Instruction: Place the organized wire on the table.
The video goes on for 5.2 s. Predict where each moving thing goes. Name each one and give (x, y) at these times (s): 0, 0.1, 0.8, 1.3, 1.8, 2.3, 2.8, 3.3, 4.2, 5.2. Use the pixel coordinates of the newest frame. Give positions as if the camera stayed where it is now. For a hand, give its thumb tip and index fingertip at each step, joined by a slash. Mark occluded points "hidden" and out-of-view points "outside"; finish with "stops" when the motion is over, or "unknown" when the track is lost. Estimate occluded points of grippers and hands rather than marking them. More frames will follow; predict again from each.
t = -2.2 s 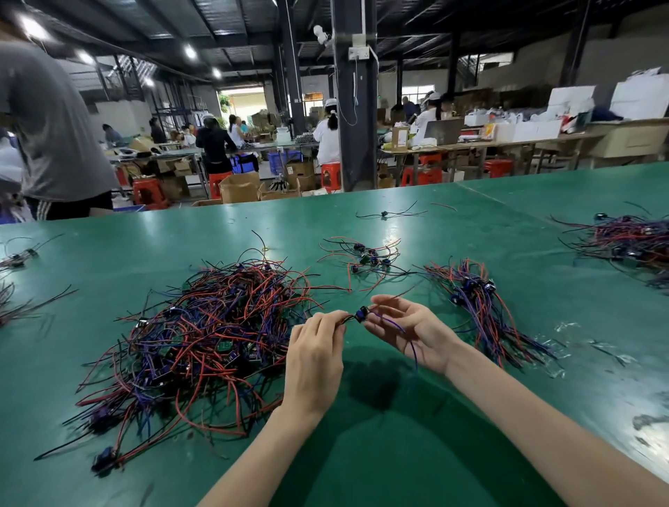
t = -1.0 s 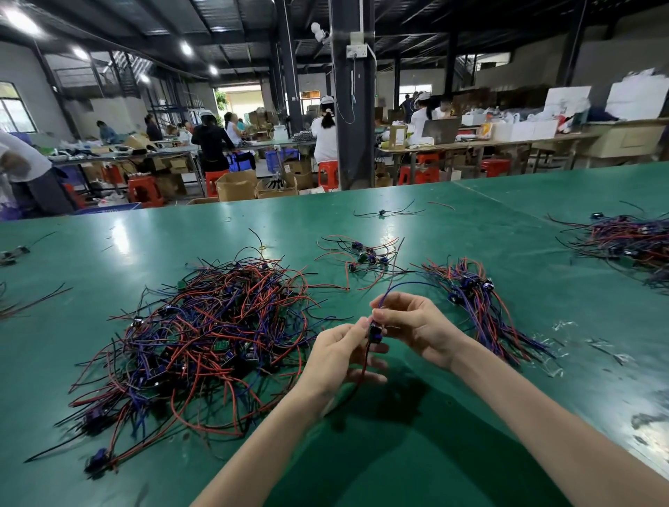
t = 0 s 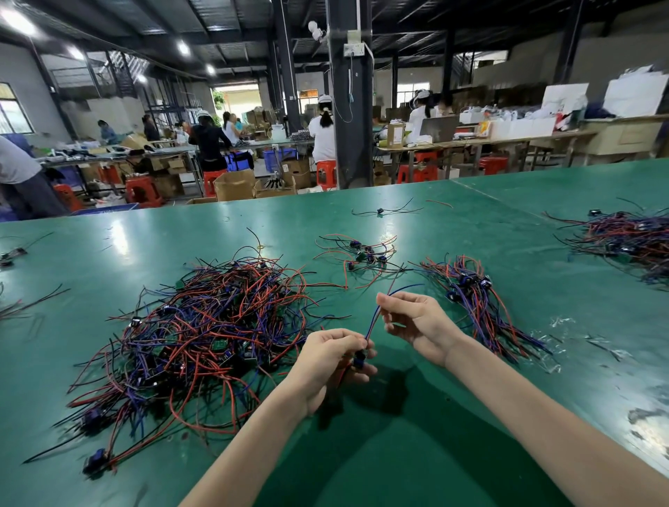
wire with small black module: (360, 359) (360, 362) (354, 361) (358, 364) (364, 367) (360, 367) (361, 368) (373, 380) (375, 362) (374, 363)
left hand: (365, 345)/(371, 349) (366, 349)/(373, 351) (366, 346)/(364, 357) (370, 350)/(380, 353) (381, 354)/(388, 362) (377, 353)/(381, 362) (381, 353)/(385, 362) (388, 367)/(409, 358) (383, 343)/(396, 343) (384, 345)/(392, 346)
right hand: (376, 300)/(384, 306) (382, 293)/(390, 301) (388, 291)/(396, 301) (403, 285)/(399, 296) (405, 288)/(405, 297) (406, 278)/(413, 288) (410, 278)/(415, 288) (400, 289)/(408, 299) (383, 294)/(391, 311) (380, 292)/(386, 308)

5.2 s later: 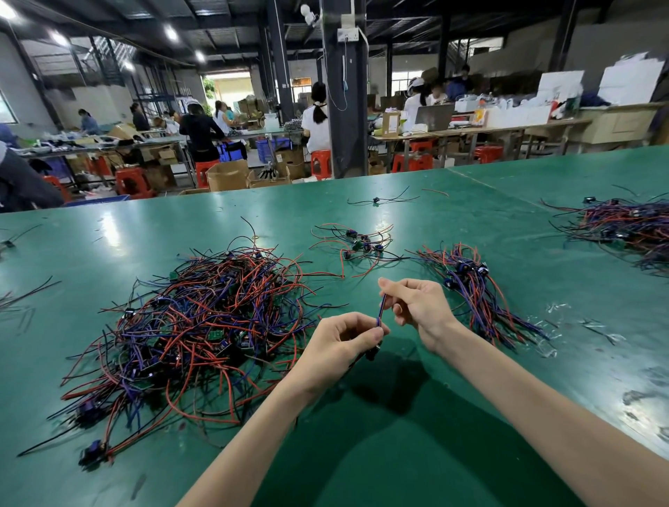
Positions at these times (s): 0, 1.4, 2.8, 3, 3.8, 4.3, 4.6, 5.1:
wire with small black module: (372, 350) (376, 371) (355, 332) (335, 309) (344, 298) (314, 282) (315, 281) (331, 293)
left hand: (382, 332)/(390, 333) (392, 364)/(391, 369) (362, 314)/(362, 317) (335, 293)/(333, 295) (344, 295)/(345, 285) (317, 287)/(311, 274) (316, 286)/(313, 273) (336, 304)/(331, 282)
right hand: (377, 279)/(384, 295) (396, 266)/(398, 285) (405, 254)/(379, 278) (345, 305)/(336, 319) (337, 317)/(335, 319) (335, 325)/(339, 326) stops

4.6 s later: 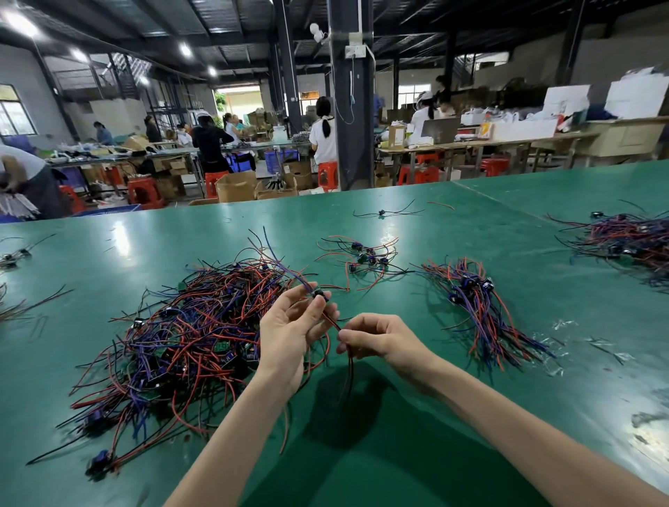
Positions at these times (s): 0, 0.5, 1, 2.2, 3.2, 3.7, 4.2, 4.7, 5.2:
wire with small black module: (320, 296) (336, 307) (336, 314) (330, 305) (312, 299) (291, 293) (292, 294) (285, 294) (286, 293)
left hand: (321, 300)/(318, 287) (341, 319)/(336, 296) (345, 326)/(336, 305) (336, 319)/(326, 298) (317, 312)/(306, 297) (299, 303)/(289, 292) (298, 305)/(287, 293) (291, 305)/(282, 292) (292, 305)/(282, 291)
right hand: (337, 337)/(339, 338) (337, 335)/(340, 340) (337, 343)/(341, 347) (338, 357)/(348, 352) (330, 361)/(339, 361) (328, 372)/(319, 361) (332, 368)/(312, 360) (334, 372)/(318, 358) (342, 370)/(331, 369)

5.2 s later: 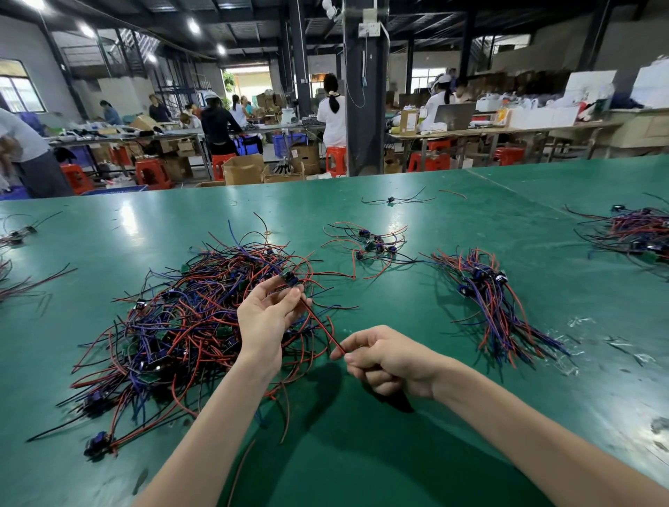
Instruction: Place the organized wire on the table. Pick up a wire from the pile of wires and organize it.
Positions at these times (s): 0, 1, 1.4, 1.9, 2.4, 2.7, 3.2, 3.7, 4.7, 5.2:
wire with small black module: (291, 279) (347, 295) (404, 247) (481, 276) hidden hidden hidden hidden hidden hidden
wire with small black module: hidden hidden hidden hidden hidden hidden hidden hidden (219, 298) (291, 308)
left hand: (296, 291)/(286, 277) (352, 309)/(343, 294) (355, 308)/(362, 305) (358, 321)/(371, 319) (357, 322)/(360, 315) (277, 276)/(281, 263) (222, 318)/(224, 294) (223, 316)/(228, 312) (220, 279)/(214, 275) (312, 300)/(296, 286)
right hand: (346, 359)/(335, 359) (345, 335)/(339, 347) (399, 272)/(394, 286) (486, 285)/(487, 294) (464, 294)/(458, 276) (419, 326)/(401, 315) (420, 327)/(405, 316) (420, 327)/(405, 317) (416, 325)/(402, 318) (396, 317)/(386, 319)

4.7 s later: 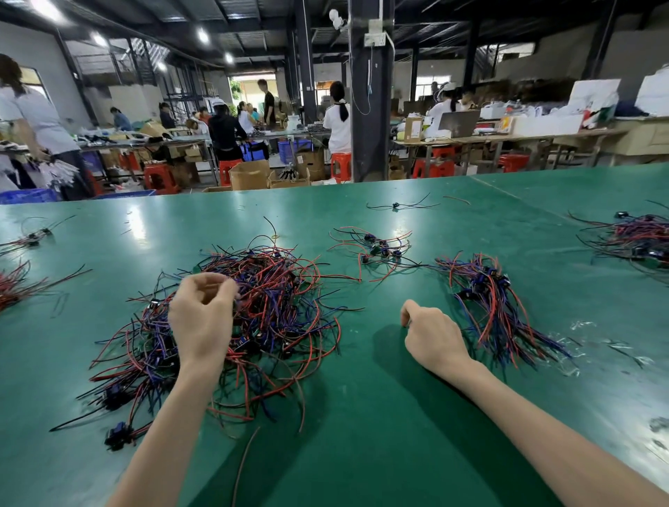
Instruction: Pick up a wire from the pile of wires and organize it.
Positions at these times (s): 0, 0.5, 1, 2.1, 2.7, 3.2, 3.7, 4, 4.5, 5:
wire with small black module: (232, 297) (303, 306) (355, 335) (377, 327) (369, 338) (364, 351) (369, 357) (368, 359) (366, 364) (365, 366)
left hand: (234, 280)/(228, 276) (323, 299)/(308, 285) (365, 344)/(357, 301) (367, 335)/(374, 336) (365, 340)/(369, 343) (368, 336)/(370, 347) (372, 343)/(373, 349) (374, 337)/(377, 346) (374, 344)/(374, 351) (374, 345)/(382, 346)
right hand: (420, 327)/(407, 319) (401, 319)/(392, 320) (360, 334)/(361, 334) (377, 314)/(380, 306) (375, 316)/(371, 318) (365, 318)/(370, 320) (367, 318)/(376, 322) (364, 318)/(374, 319) (395, 298)/(399, 303) (405, 288)/(410, 296)

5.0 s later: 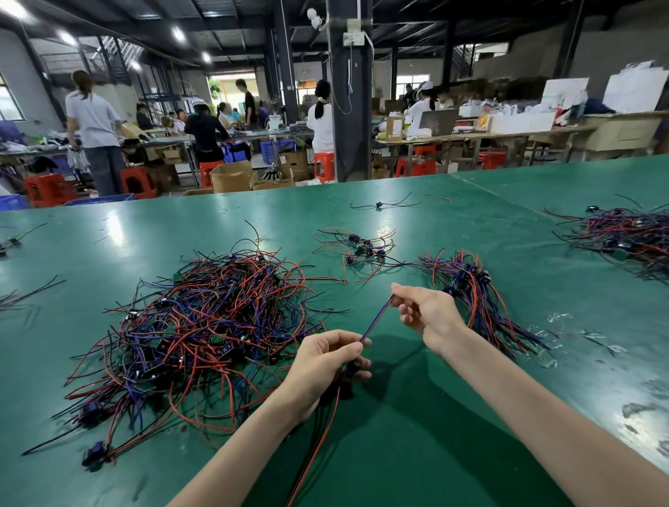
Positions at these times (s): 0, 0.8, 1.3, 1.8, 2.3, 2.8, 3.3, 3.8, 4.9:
wire with small black module: (351, 368) (349, 369) (346, 368) (346, 369) (346, 369) (347, 369) (350, 367) (342, 353) (332, 328)
left hand: (360, 347)/(368, 348) (360, 347)/(372, 342) (357, 345)/(370, 344) (358, 346)/(370, 344) (356, 347)/(370, 347) (357, 347)/(371, 347) (359, 348)/(372, 350) (344, 329)/(350, 332) (326, 315)/(329, 317)
right hand: (388, 288)/(394, 296) (388, 297)/(393, 299) (392, 293)/(396, 296) (387, 294)/(391, 305) (395, 283)/(399, 296) (393, 295)/(403, 301) (391, 284)/(394, 299) (374, 284)/(370, 309) (331, 340)/(324, 354)

